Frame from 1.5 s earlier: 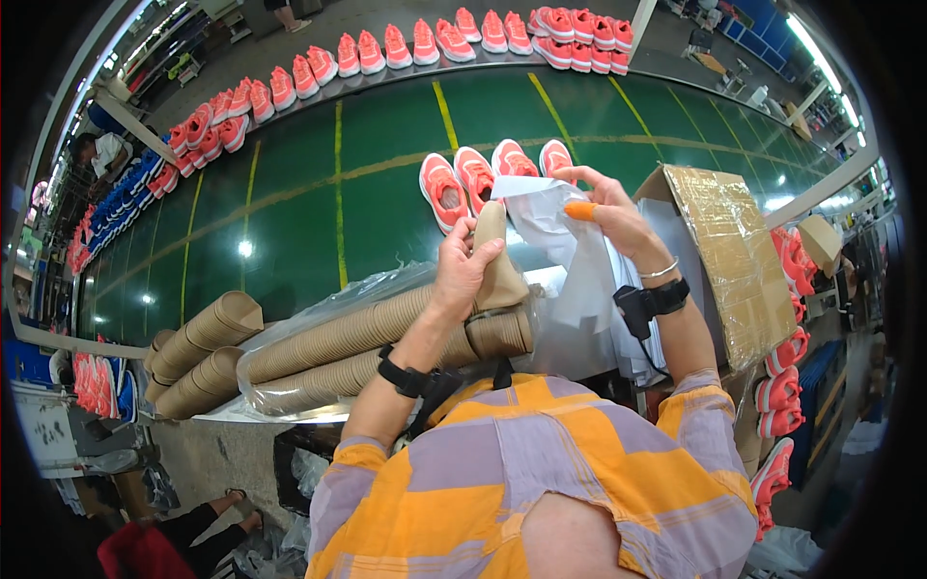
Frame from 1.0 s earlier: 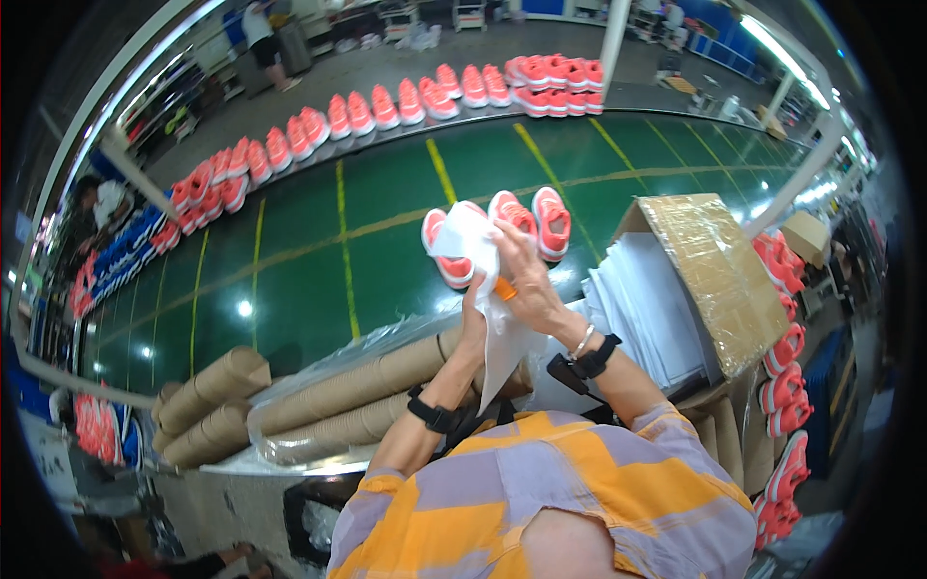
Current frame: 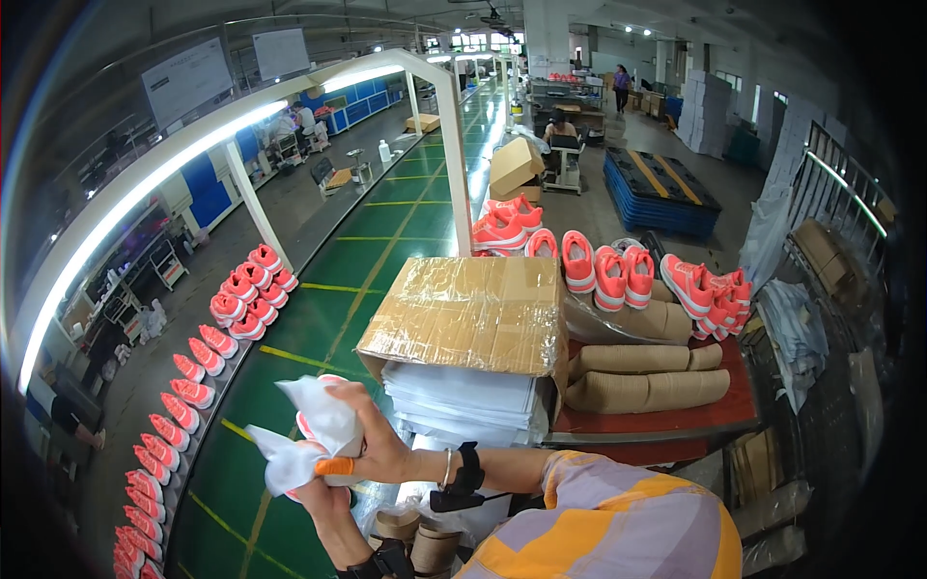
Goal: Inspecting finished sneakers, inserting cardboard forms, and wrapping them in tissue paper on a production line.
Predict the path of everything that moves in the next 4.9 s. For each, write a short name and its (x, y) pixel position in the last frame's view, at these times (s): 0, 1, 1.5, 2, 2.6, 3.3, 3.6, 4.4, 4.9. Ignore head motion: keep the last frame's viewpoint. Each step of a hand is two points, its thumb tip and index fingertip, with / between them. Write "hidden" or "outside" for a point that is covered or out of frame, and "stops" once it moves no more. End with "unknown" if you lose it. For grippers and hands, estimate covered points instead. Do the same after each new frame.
white tissue paper sheet: (309, 434) (359, 435) (333, 436) (345, 438) hidden hidden hidden hidden hidden
coral pink sneaker: (312, 488) (312, 488) (312, 488) (312, 488) (312, 488) (331, 455) (326, 460) (293, 504) (204, 486)
coral pink sneaker: (315, 468) (315, 444) (305, 435) (311, 439) (320, 423) (331, 417) (334, 424) (317, 510) (272, 529)
coral pink sneaker: (331, 407) (331, 407) (331, 407) (331, 407) (331, 407) (348, 383) (341, 391) (327, 410) (375, 480)
coral pink sneaker: (330, 406) (330, 406) (330, 406) (330, 406) (330, 406) (350, 346) (342, 359) (349, 377) (399, 434)
left hand: (312, 450)/(302, 428) (325, 452)/(315, 447) (321, 437)/(313, 433) (330, 438)/(326, 436) (338, 430)/(336, 425) (375, 456)/(352, 429) (366, 449)/(352, 446) (289, 490)/(284, 488) (204, 524)/(217, 508)
right hand: (321, 466)/(328, 399) (380, 438)/(360, 417) (345, 435)/(332, 416) (351, 446)/(333, 418) (347, 426)/(338, 418) (354, 382)/(372, 361) (360, 411)/(361, 380) (348, 423)/(359, 415) (436, 507)/(446, 487)

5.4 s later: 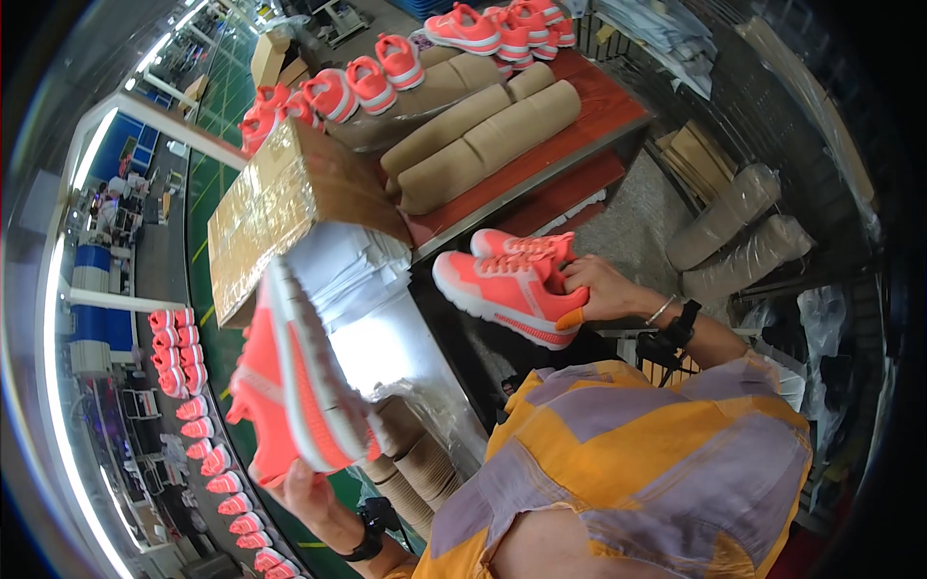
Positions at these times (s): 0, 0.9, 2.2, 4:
coral pink sneaker: (282, 384) (508, 245) hidden hidden
coral pink sneaker: (350, 420) (549, 238) hidden hidden
coral pink sneaker: (507, 294) (598, 210) hidden hidden
coral pink sneaker: (521, 250) (622, 181) hidden hidden
left hand: (296, 469)/(278, 438) (557, 266)/(545, 251) (503, 329)/(488, 317) outside
right hand: (561, 330)/(579, 301) (609, 238)/(619, 230) (559, 279)/(552, 275) (368, 486)/(357, 494)

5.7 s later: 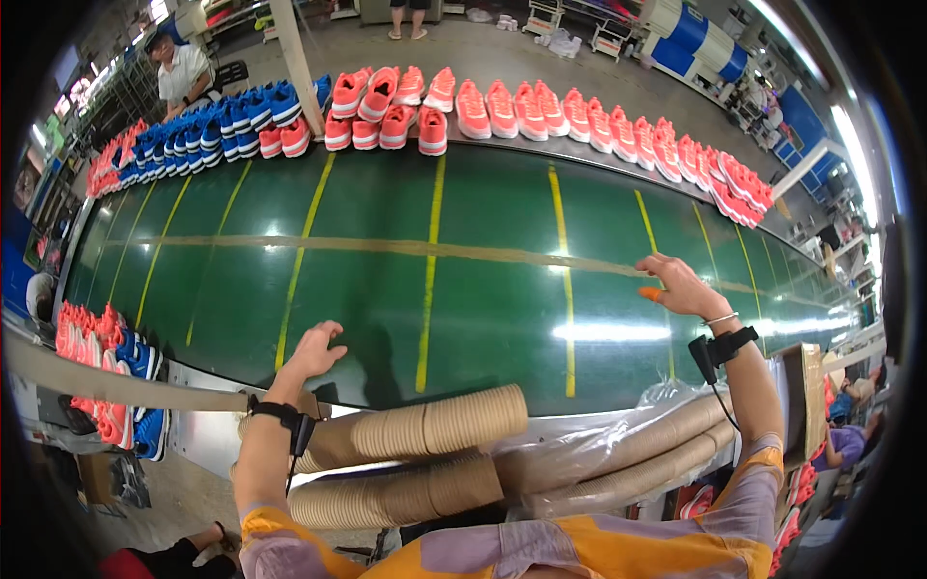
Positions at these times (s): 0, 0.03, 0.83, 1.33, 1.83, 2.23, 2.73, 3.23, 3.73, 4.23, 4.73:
coral pink sneaker: (348, 91) (348, 91) (348, 91) (348, 91) (348, 91) (341, 94) (308, 226) (314, 255) (320, 252) (336, 257) (388, 288)
coral pink sneaker: (380, 91) (380, 91) (380, 91) (370, 93) (373, 88) (366, 90) (338, 193) (356, 221) (366, 223) (367, 231) (449, 275)
coral pink sneaker: (395, 126) (395, 126) (395, 126) (395, 126) (395, 126) (395, 126) (395, 126) (400, 124) (405, 183) (509, 293) (647, 323)
coral pink sneaker: (433, 130) (433, 130) (433, 130) (433, 130) (433, 130) (433, 130) (433, 130) (433, 129) (437, 167) (553, 292) (677, 362)
left hand: (347, 356)/(343, 336) (345, 348)/(340, 329) (362, 316)/(353, 289) (376, 319)/(368, 292) (385, 319)/(377, 292) (393, 323)/(385, 295) (367, 272)/(344, 246) (379, 272)/(379, 250) (382, 274)/(381, 260) (377, 281)/(382, 259) (428, 297)/(431, 273)
right hand: (647, 293)/(645, 270) (635, 287)/(633, 263) (413, 153)/(409, 119) (371, 101)/(373, 67) (370, 105)/(364, 73) (360, 101)/(341, 82) (361, 239)/(348, 233) (415, 137)/(414, 108) (428, 199)/(430, 188) (543, 325)/(545, 317) (664, 355)/(666, 350)

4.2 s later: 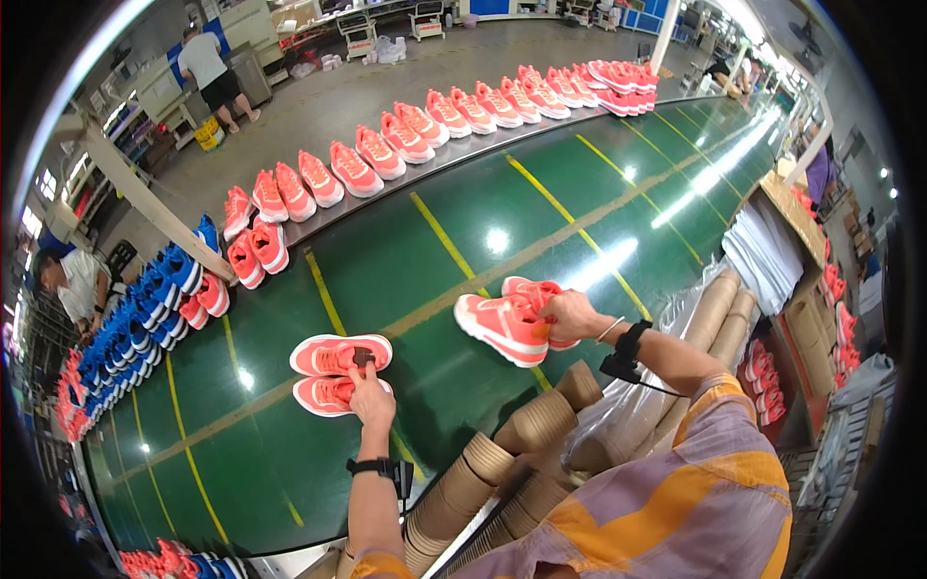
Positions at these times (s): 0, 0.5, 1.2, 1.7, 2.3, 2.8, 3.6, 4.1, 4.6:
coral pink sneaker: (330, 395) (396, 392) (637, 260) (669, 251) stops
coral pink sneaker: (340, 355) (442, 344) (664, 268) (688, 247) stops
coral pink sneaker: (501, 327) (637, 279) (687, 250) (702, 239) stops
coral pink sneaker: (536, 300) (679, 288) (700, 238) (716, 234) stops
brown cardboard shoe form: hidden hidden (693, 295) (698, 304) (713, 302) (715, 279) (693, 295) (611, 344) (600, 373)
short stack of cardboard forms: (547, 411) (547, 411) (547, 411) (547, 411) (547, 411) (547, 411) (586, 375) (596, 379) (559, 439)
left hand: (379, 390)/(369, 368) (431, 374)/(419, 351) (646, 300)/(641, 295) (713, 313)/(708, 283) (729, 309)/(715, 283) (603, 359)/(566, 359) (575, 389)/(561, 374) (585, 394)/(571, 373) (546, 452)/(527, 432)
right hand: (546, 332)/(542, 324) (665, 290)/(662, 284) (699, 266)/(693, 263) (711, 306)/(709, 310) (731, 282)/(732, 286) (726, 252)/(726, 253) (686, 287)/(683, 286) (606, 361)/(584, 350) (602, 394)/(585, 374)

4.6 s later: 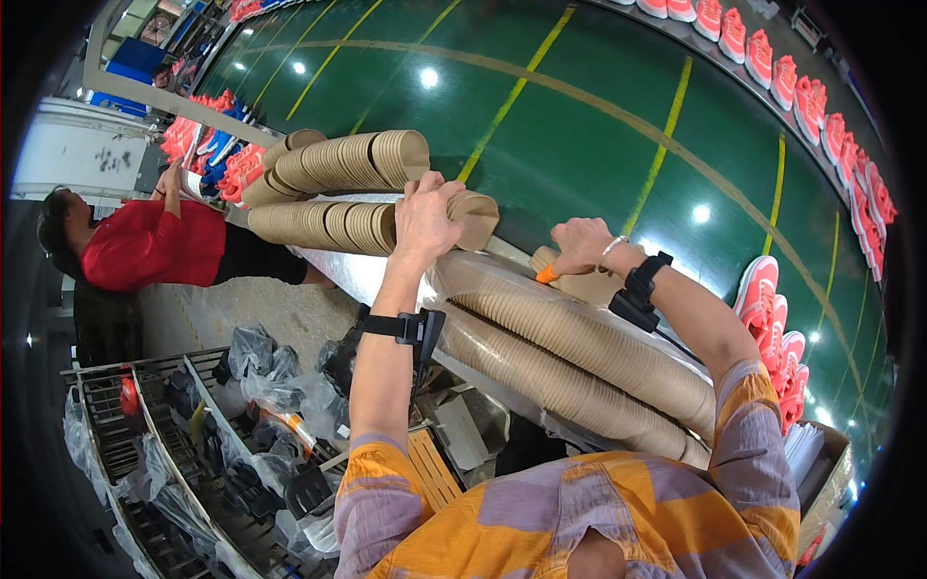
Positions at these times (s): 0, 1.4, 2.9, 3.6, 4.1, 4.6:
coral pink sneaker: (756, 294) (756, 294) (756, 294) (756, 294) (781, 283) (744, 294)
coral pink sneaker: (786, 362) (786, 362) (786, 362) (786, 362) (799, 359) (790, 334)
coral pink sneaker: (794, 397) (794, 397) (794, 397) (794, 397) (807, 387) (811, 364)
brown cardboard shoe form: (582, 281) (520, 219) (802, 366) (781, 362) (763, 337) (737, 307)
short stack of cardboard forms: (466, 220) (421, 216) (437, 224) stops
left hand: (452, 220)/(463, 189) (398, 161)/(383, 145) unknown
right hand: (549, 274)/(568, 251) (484, 200)/(472, 185) (836, 353)/(838, 345) (807, 385)/(816, 378) (769, 377)/(772, 376) (782, 382)/(793, 375)

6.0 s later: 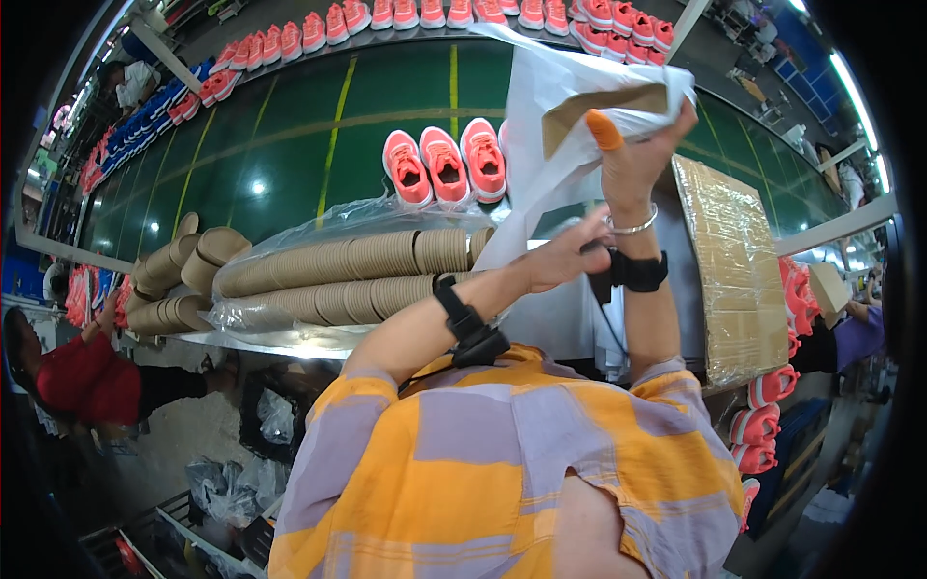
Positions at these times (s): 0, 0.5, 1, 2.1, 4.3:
coral pink sneaker: (484, 159) (484, 159) (484, 159) (519, 145) (530, 135)
brown cardboard shoe form: (597, 116) (614, 176) hidden hidden hidden
white tissue paper sheet: (558, 145) (596, 177) (535, 156) (562, 190) (537, 153)
white tissue paper sheet: hidden (552, 83) (536, 37) (536, 37) (521, 27)
left hand: (614, 254)/(626, 216) (560, 173)/(571, 175) (538, 174)/(532, 147) (527, 171)/(531, 149) (499, 110)/(511, 100)
right hand: (577, 109)/(668, 83) (625, 177)/(641, 163) (528, 190)/(571, 146) (576, 193)/(581, 178) (543, 184)/(556, 144)

